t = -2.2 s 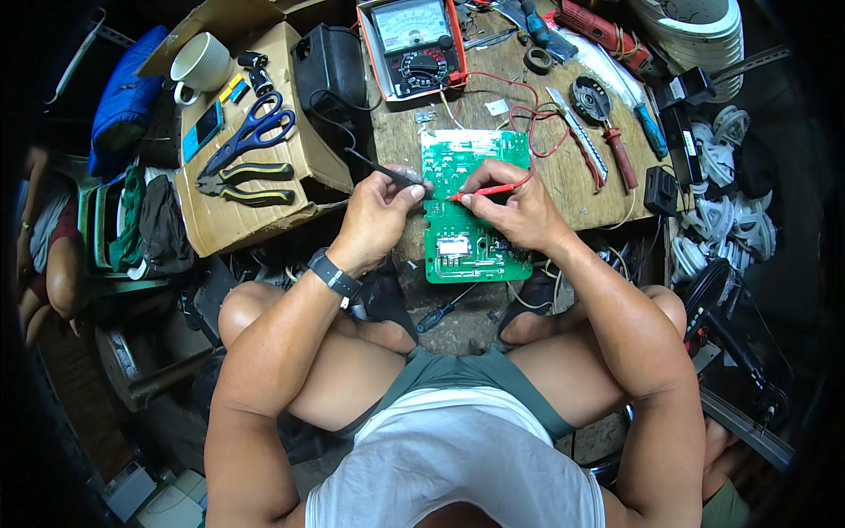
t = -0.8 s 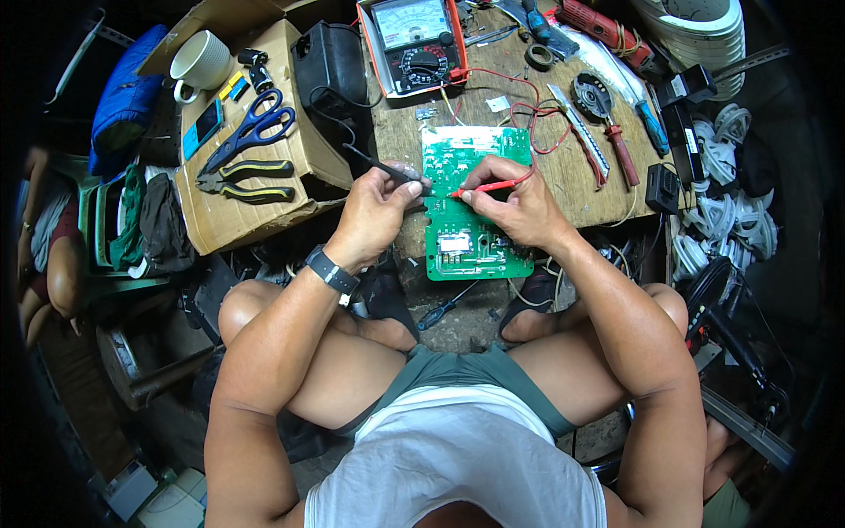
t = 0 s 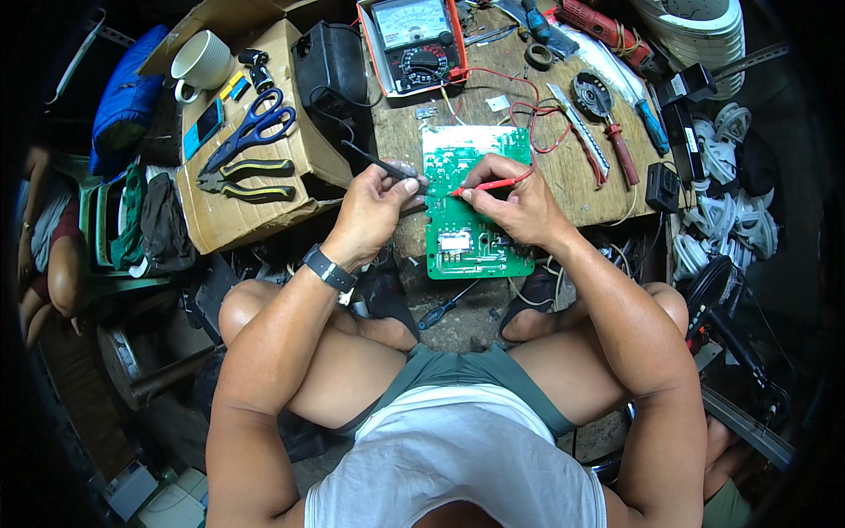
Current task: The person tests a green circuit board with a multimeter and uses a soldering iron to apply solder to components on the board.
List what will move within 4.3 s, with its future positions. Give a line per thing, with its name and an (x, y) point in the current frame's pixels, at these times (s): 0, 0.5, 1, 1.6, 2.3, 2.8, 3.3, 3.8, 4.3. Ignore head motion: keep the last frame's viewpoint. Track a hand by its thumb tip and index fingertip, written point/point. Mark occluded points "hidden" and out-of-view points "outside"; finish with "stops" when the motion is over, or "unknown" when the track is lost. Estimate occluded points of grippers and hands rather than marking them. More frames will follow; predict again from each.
red multimeter probe: (486, 186) (485, 186) (485, 185) (486, 186) (487, 186) (486, 187) (486, 187) (488, 187) (517, 185)
left hand: (414, 182)/(415, 174) (414, 182)/(415, 174) (410, 182)/(411, 173) (414, 179)/(414, 172) (421, 184)/(423, 177) (419, 187)/(421, 177) (420, 187)/(422, 178) (420, 184)/(419, 173) (400, 186)/(382, 153)
right hand: (468, 197)/(474, 193) (468, 198)/(474, 194) (469, 198)/(475, 193) (469, 197)/(473, 192) (469, 199)/(473, 193) (470, 199)/(474, 194) (469, 199)/(473, 194) (470, 199)/(476, 192) (505, 196)/(505, 178)

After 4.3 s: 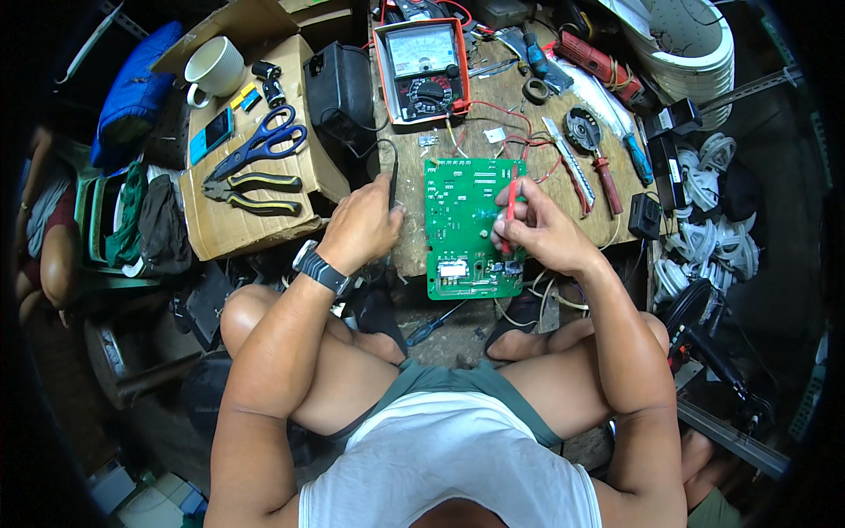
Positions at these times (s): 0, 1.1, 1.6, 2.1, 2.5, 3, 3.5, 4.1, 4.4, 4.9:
green circuit board: (474, 228) (466, 227) (477, 225) (500, 212) (517, 214) (523, 226) (535, 241) (534, 238) (523, 218) (471, 224)
red multimeter probe: (510, 214) (506, 267) hidden hidden hidden hidden hidden hidden hidden hidden
black multimeter probe: (392, 189) (406, 173) stops
left hand: (400, 209)/(385, 176) (420, 199)/(409, 198) (438, 179)/(428, 165) (477, 207)/(478, 190) (502, 205)/(501, 183) (515, 202)/(517, 179) (531, 201)/(534, 178) (534, 206)/(534, 178) (501, 220)/(502, 188) (437, 229)/(424, 190)
right hand: (498, 224)/(499, 207) (530, 274)/(518, 265) (500, 260)/(505, 213) (500, 270)/(506, 211) (533, 255)/(530, 202) (560, 255)/(547, 211) (584, 242)/(556, 213) (570, 244)/(547, 212) (530, 272)/(527, 218) (514, 365)/(512, 341)

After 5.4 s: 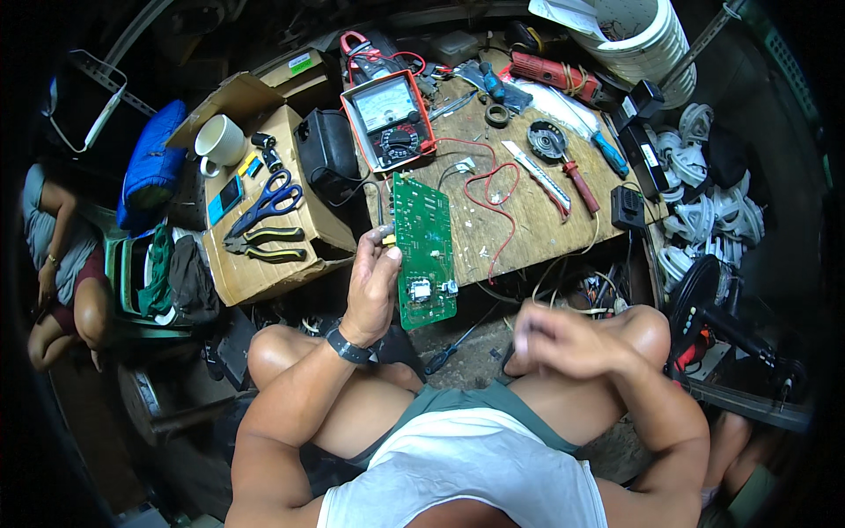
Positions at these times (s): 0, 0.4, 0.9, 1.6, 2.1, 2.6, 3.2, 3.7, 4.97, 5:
green circuit board: (424, 252) (435, 252) (423, 252) (452, 241) (461, 236) (459, 231) (447, 232) (449, 241) stops
red-handled soldering iron: (573, 173) (576, 173) (601, 146) (585, 177) (585, 191) (582, 208) (556, 202) (545, 209) stops
left hand: (392, 251)/(394, 230) (419, 264)/(398, 222) (386, 236)/(399, 217) (462, 282)/(429, 230) (474, 285)/(450, 231) (474, 277)/(446, 225) (461, 281)/(427, 233) (455, 282)/(417, 233) stops
right hand: (519, 350)/(522, 350) (584, 188)/(593, 171) (602, 171)/(602, 148) (584, 200)/(563, 158) (632, 195)/(579, 173) (625, 189)/(591, 187) (584, 186)/(559, 187) (561, 197)/(538, 197) (541, 206)/(536, 198) (541, 207)/(536, 198)

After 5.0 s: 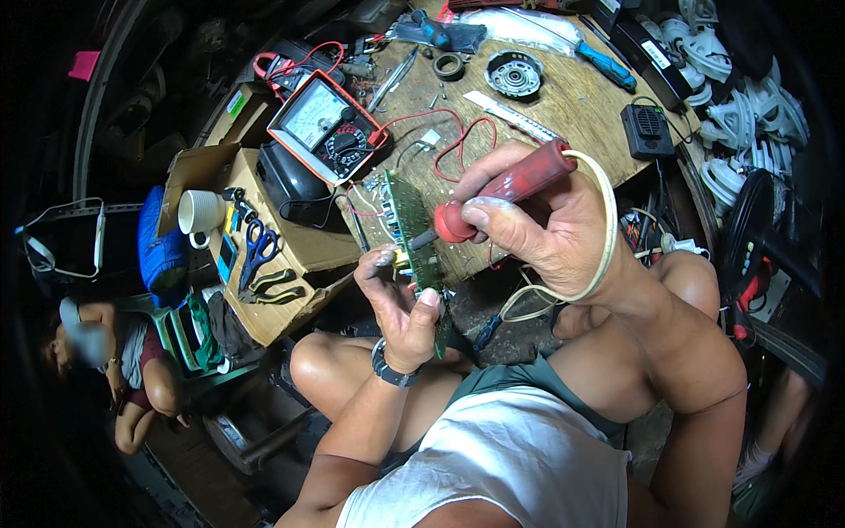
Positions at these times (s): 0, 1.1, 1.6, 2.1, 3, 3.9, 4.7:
red-handled soldering iron: (481, 207) (483, 202) (474, 178) (467, 181) (467, 176) (461, 178) (462, 185)
right hand: (476, 215)/(471, 198) (481, 200)/(479, 189) (465, 167)/(465, 198) (452, 171)/(456, 184) (449, 174)/(456, 183) (432, 179)/(452, 172) (447, 189)/(442, 186)

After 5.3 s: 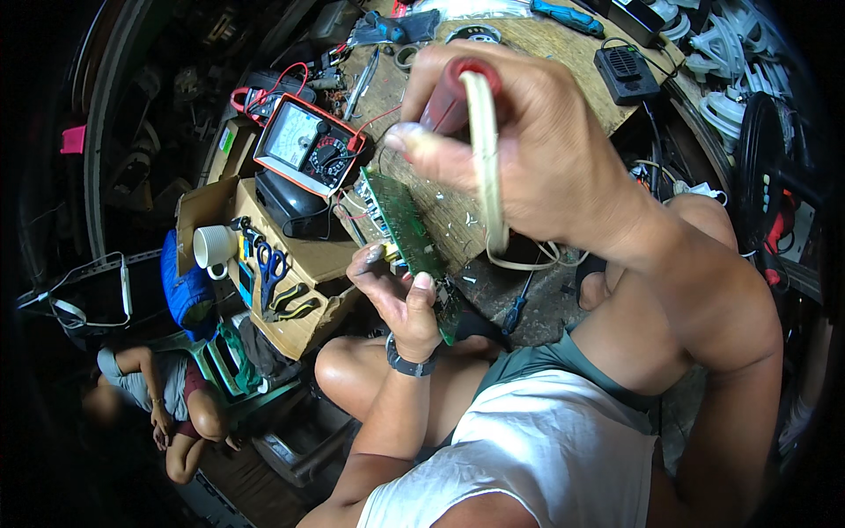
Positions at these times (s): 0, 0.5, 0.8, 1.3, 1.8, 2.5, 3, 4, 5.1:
green circuit board: (409, 244) (408, 255) (409, 256) (409, 256) (407, 253) (392, 266) stops
red-handled soldering iron: (441, 119) (433, 189) (429, 187) (425, 183) (428, 145) (415, 214) (421, 236) (446, 243) (452, 296)
left hand: (421, 277)/(371, 247) (406, 288)/(359, 250) (410, 287)/(360, 249) (413, 286)/(367, 253) (410, 288)/(363, 254) (366, 296)/(359, 253) (377, 290)/(365, 258) (386, 278)/(368, 253) (365, 270)/(376, 254)
right hand: (405, 145)/(420, 124) (402, 217)/(429, 204) (401, 212)/(429, 198) (395, 213)/(424, 197) (400, 166)/(420, 143) (403, 228)/(411, 209) (420, 242)/(422, 228) (450, 251)/(449, 233) (454, 319)/(453, 293)

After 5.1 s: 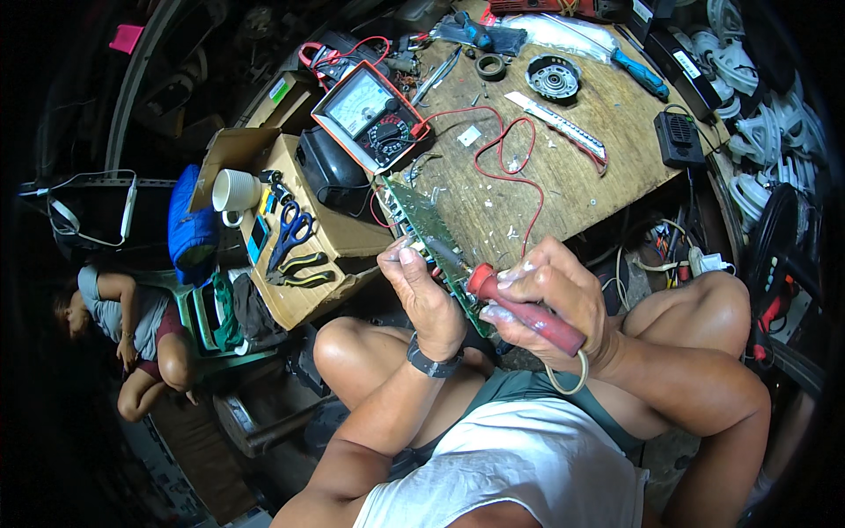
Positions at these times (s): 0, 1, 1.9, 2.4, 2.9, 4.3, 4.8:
red-handled soldering iron: (502, 294) (514, 264) (506, 273) (545, 217) (499, 266) (514, 175) (487, 200)
left hand: (405, 252)/(416, 240) (391, 260)/(407, 241) (397, 255)/(413, 241) (404, 252)/(417, 239) (389, 266)/(405, 250) (391, 238)/(406, 231) (396, 238)/(411, 231)
right hand: (495, 317)/(506, 291) (512, 282)/(518, 259) (509, 295)/(516, 267) (562, 215)/(557, 215) (510, 287)/(505, 260) (512, 179)/(532, 141) (491, 209)/(511, 168)

